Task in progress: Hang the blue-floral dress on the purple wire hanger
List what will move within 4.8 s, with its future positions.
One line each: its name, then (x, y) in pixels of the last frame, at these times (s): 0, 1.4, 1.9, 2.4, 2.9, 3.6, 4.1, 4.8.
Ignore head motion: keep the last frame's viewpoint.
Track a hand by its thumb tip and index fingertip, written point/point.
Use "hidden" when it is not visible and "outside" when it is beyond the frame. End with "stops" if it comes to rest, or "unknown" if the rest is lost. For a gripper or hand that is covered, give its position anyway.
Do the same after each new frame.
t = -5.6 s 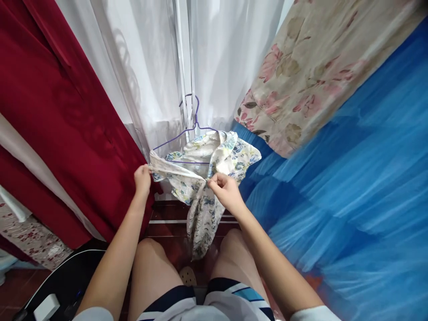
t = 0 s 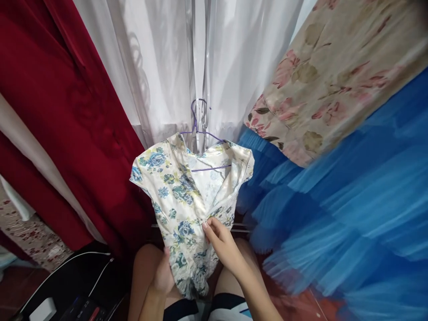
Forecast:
blue-floral white dress: (189, 210) (198, 201) (195, 185) (209, 196) (213, 232) (202, 207) (200, 179) (203, 188)
purple wire hanger: (197, 139) (197, 139) (197, 139) (197, 139) (197, 139) (197, 139) (197, 139) (178, 120)
right hand: (204, 225)/(207, 236) (208, 151)/(211, 158) (207, 169)/(212, 175) (228, 198)/(233, 205) (220, 213)/(216, 222) (223, 149)/(220, 148) (223, 150)/(219, 150) (235, 127)/(233, 143)

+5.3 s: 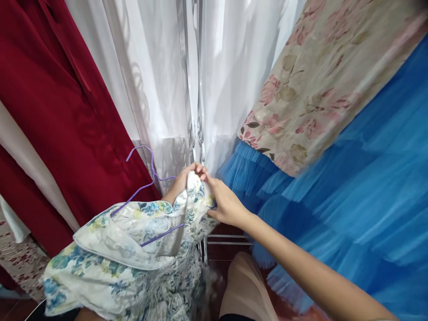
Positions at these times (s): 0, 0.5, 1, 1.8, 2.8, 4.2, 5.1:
blue-floral white dress: (144, 263) (205, 216) (201, 216) (212, 212) (206, 213) (226, 253) (206, 233)
purple wire hanger: (152, 194) (222, 147) (203, 157) stops
left hand: (199, 170)/(197, 172) (164, 174)/(183, 178) (176, 217)/(172, 212) (200, 248)/(197, 239) (199, 199)/(199, 186) (233, 211)/(235, 213) (156, 208)/(157, 205)
right hand: (208, 209)/(206, 174) (257, 181)/(264, 173) (252, 192)/(258, 173) (207, 248)/(213, 263) (210, 170)/(209, 177) (223, 239)/(219, 229) (240, 200)/(236, 190)

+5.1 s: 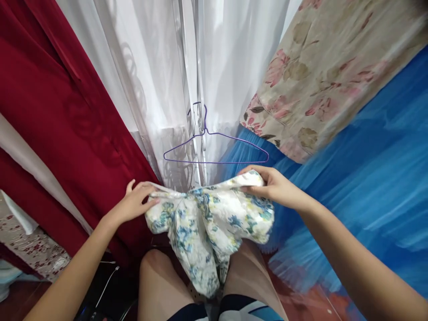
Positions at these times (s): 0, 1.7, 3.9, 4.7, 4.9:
blue-floral white dress: (209, 223) (207, 206) (186, 209) (195, 193) (194, 193)
left hand: (158, 200)/(159, 197) (142, 161)/(160, 155) (181, 239)/(179, 228) (205, 245)/(212, 243) (199, 217)/(204, 210)
right hand: (243, 190)/(240, 179) (259, 154)/(242, 157) (204, 225)/(209, 236) (193, 154)/(197, 160) (193, 154)/(197, 160)

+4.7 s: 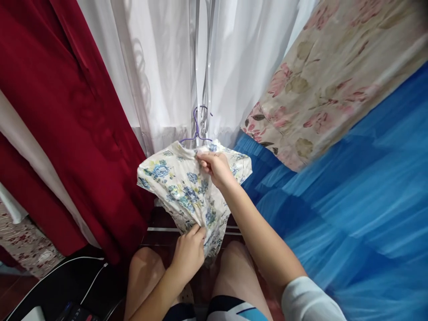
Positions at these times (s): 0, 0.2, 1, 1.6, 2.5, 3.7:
blue-floral white dress: (195, 191) (196, 191) (203, 188) (215, 243) (208, 201) (206, 187)
left hand: (201, 243)/(208, 242) (197, 215)/(203, 209) (146, 164)/(150, 166) (218, 193)/(220, 199) (163, 200)/(168, 206) (160, 146)/(157, 145)
right hand: (198, 153)/(201, 159) (198, 153)/(201, 159) (207, 191)/(213, 197) (208, 233)/(202, 221) (224, 153)/(223, 156) (226, 155)/(219, 155)

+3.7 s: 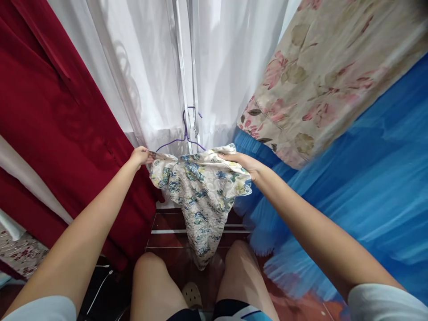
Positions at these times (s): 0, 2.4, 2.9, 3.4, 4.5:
blue-floral white dress: (202, 192) (198, 197) (113, 272) (189, 207) (192, 207)
purple wire hanger: (186, 142) (168, 133) (132, 190) (209, 131) (197, 150)
left hand: (153, 152)/(150, 151) (148, 149)/(152, 149) (172, 170)/(174, 178) unknown
right hand: (218, 159)/(211, 158) (239, 134)/(222, 143) (189, 225)/(189, 172) (236, 175)/(245, 140) (199, 225)/(201, 236)

